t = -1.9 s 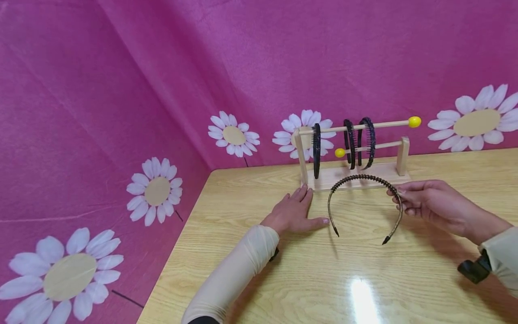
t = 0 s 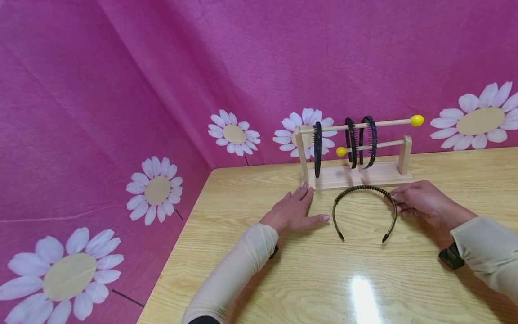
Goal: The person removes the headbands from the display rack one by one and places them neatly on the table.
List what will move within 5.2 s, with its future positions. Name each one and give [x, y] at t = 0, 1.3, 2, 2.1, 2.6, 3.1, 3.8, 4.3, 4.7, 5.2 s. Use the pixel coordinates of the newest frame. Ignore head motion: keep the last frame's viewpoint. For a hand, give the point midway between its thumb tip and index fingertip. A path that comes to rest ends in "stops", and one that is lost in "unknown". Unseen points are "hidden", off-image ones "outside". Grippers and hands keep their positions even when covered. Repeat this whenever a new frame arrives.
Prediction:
black headband with small sparkles: [369, 140] [369, 140] [369, 140] [369, 140] [369, 140] [369, 140] [370, 140] [371, 136] [373, 133] [378, 123]
right hand: [384, 196] [385, 196] [385, 182] [384, 178] [376, 162] [368, 154] [370, 153] [375, 150] [378, 145] [386, 137]

